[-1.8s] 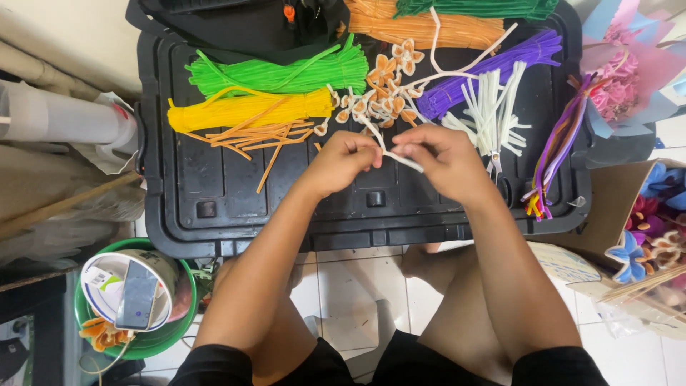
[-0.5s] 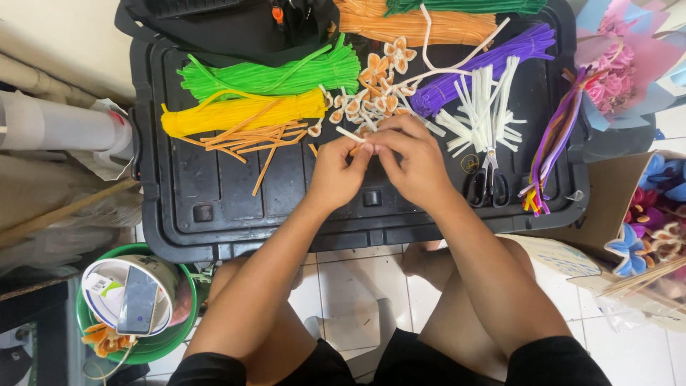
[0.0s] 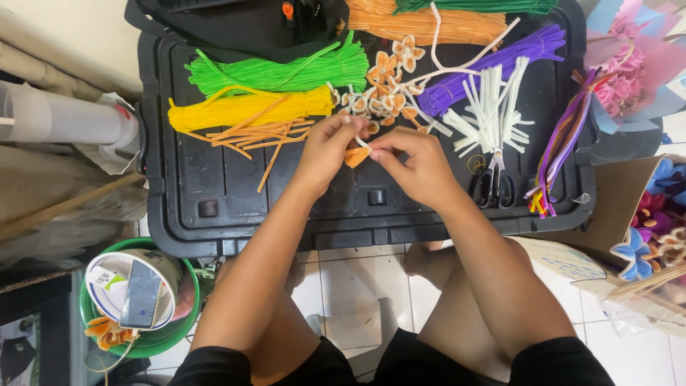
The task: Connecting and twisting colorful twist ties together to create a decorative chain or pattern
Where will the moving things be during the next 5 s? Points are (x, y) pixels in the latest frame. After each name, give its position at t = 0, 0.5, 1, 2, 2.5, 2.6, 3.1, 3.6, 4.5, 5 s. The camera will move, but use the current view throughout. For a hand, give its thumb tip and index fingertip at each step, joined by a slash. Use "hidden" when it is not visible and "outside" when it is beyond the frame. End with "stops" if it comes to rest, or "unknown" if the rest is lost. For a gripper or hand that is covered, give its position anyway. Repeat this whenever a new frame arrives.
white and orange pipe cleaner petal: (360, 151) (371, 134) (391, 153) (378, 138) (376, 140) (375, 141) (390, 155) (373, 134) (374, 137) (379, 134)
left hand: (357, 120)/(367, 125) (325, 101)/(342, 111) (394, 156)/(389, 153) (376, 126)/(378, 136) (373, 127)/(374, 136) (372, 126)/(374, 137) (392, 148)/(387, 156) (370, 117)/(372, 129) (372, 124)/(372, 135) (383, 132)/(377, 144)
right hand: (373, 150)/(367, 148) (395, 133)/(393, 128) (394, 138)/(394, 122) (390, 130)/(390, 131) (388, 137)/(383, 142) (383, 142)/(378, 145) (398, 129)/(393, 135) (391, 136)/(383, 138) (386, 125)/(383, 127) (386, 122)/(383, 126)

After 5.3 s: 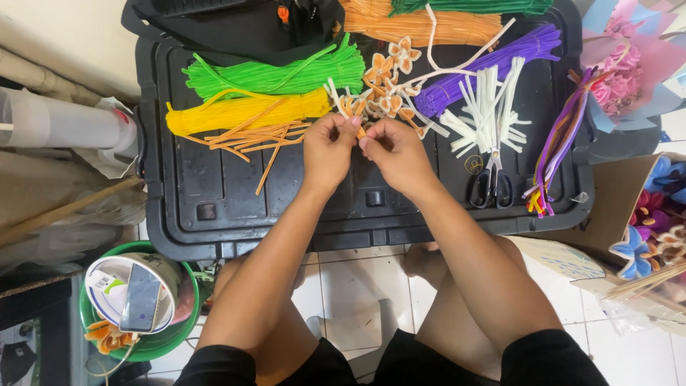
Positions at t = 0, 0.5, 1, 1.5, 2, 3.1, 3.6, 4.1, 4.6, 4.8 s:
white and orange pipe cleaner petal: (358, 130) (371, 135) (360, 123) (369, 133) (363, 124) (367, 136) (369, 149) (367, 140) (369, 133) (366, 123)
left hand: (354, 118)/(355, 131) (369, 129)/(368, 144) (357, 121)/(362, 132) (368, 136)/(370, 148) (362, 125)/(363, 139) (360, 130)/(362, 137) (365, 139)/(365, 151) (363, 129)/(364, 138) (364, 127)/(363, 136) (359, 123)/(359, 129)
right hand: (364, 142)/(364, 143) (380, 131)/(382, 132) (366, 138)/(369, 138) (378, 130)/(379, 132) (379, 129)/(375, 135) (374, 131)/(367, 130) (376, 142)/(371, 160) (373, 131)/(360, 158) (380, 123)/(370, 125) (374, 124)/(368, 118)

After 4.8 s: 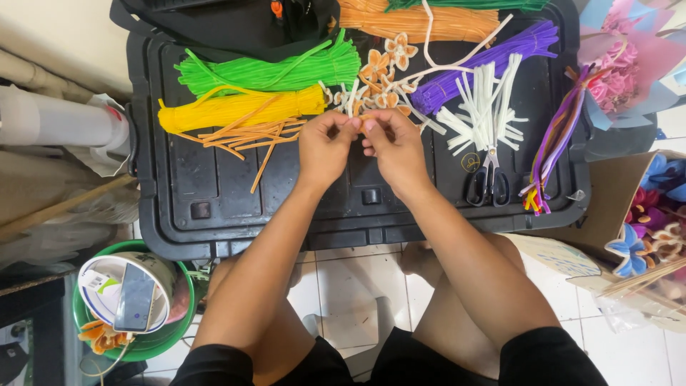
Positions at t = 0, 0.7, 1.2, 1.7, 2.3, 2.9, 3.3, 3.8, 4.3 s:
white and orange pipe cleaner petal: (361, 121) (363, 129) (361, 122) (361, 116) (361, 122) (359, 124) (365, 122) (364, 130) (367, 138)
right hand: (369, 122)/(363, 116) (372, 117)/(368, 124) (368, 121)/(367, 126) (371, 124)/(371, 121) (366, 130)/(362, 133) (372, 125)/(364, 123) (376, 127)/(376, 114) (377, 123)/(369, 113) (379, 139)/(372, 136)

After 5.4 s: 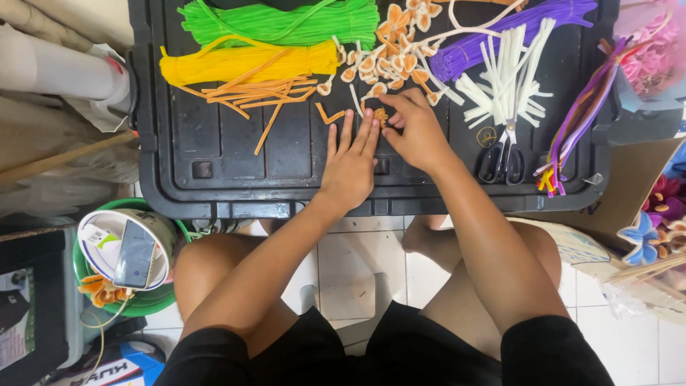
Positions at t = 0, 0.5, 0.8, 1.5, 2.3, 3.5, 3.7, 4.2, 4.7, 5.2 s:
white and orange pipe cleaner petal: (377, 116) (378, 125) (374, 128) (381, 134) (381, 131) (378, 130) (378, 130) (373, 131) (372, 131) (378, 135)
left hand: (372, 158)/(376, 121) (367, 171)/(379, 133) (366, 174)/(376, 136) (369, 171)/(375, 130) (369, 173)/(374, 129) (373, 168)/(373, 123) (373, 167)/(373, 123) (354, 142)/(365, 125) (366, 138)/(368, 127) (367, 137)/(371, 130)
right hand: (388, 130)/(382, 96) (400, 112)/(386, 104) (379, 123)/(361, 113) (385, 124)/(384, 125) (385, 120)/(382, 122) (381, 129)/(383, 132) (382, 132)/(387, 139) (385, 129)/(386, 133) (381, 130)/(382, 134) (375, 152)/(376, 113)

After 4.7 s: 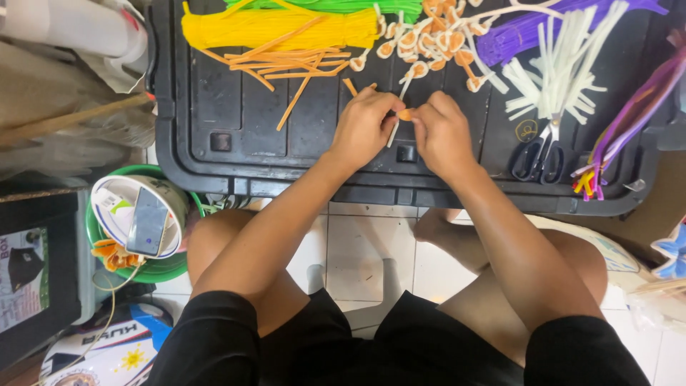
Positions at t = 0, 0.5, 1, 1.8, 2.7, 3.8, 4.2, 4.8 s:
white and orange pipe cleaner petal: (403, 114) (410, 118) hidden hidden (404, 139) (426, 98) (430, 93) (437, 94)
left hand: (396, 120)/(400, 109) (396, 119)/(402, 112) (399, 144)/(410, 104) (408, 154)/(410, 108) (396, 140)/(399, 144) (420, 101)/(421, 117) (423, 99)/(424, 122) (427, 108)/(429, 125)
right hand: (414, 113)/(414, 118) (405, 137)/(411, 94) (415, 124)/(409, 115) (414, 120)/(418, 124) (403, 138)/(417, 143) (442, 96)/(437, 99) (444, 89)/(442, 94) (447, 90)/(445, 95)

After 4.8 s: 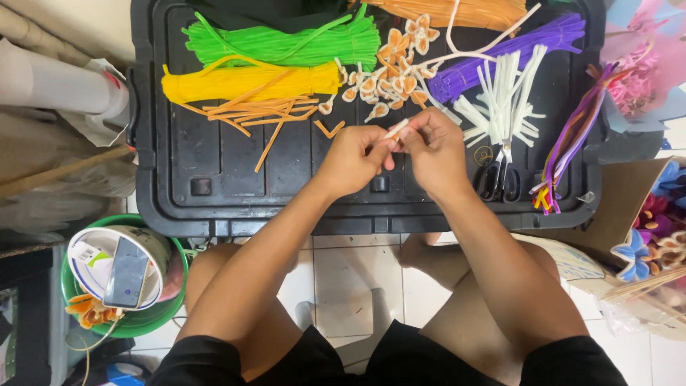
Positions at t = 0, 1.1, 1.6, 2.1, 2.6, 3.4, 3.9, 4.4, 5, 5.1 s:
white and orange pipe cleaner petal: (397, 132) (384, 128) (386, 132) (371, 130) (360, 168) (373, 166) (366, 168) (364, 180) (368, 168) (369, 161)
left hand: (389, 144)/(392, 159) (380, 137)/(383, 158) (379, 140)/(385, 153) (361, 138)/(371, 145) (353, 168)/(362, 178) (364, 165)/(368, 174) (357, 163)/(364, 177) (357, 174)/(365, 186) (362, 165)/(355, 183) (360, 159)/(356, 173)
right hand: (405, 127)/(404, 132) (389, 123)/(386, 122) (396, 117)/(392, 125) (392, 132)/(385, 97) (362, 163)/(362, 169) (379, 160)/(376, 181) (371, 170)/(364, 164) (367, 173)/(374, 188) (372, 166)/(371, 177) (373, 161)/(371, 158)

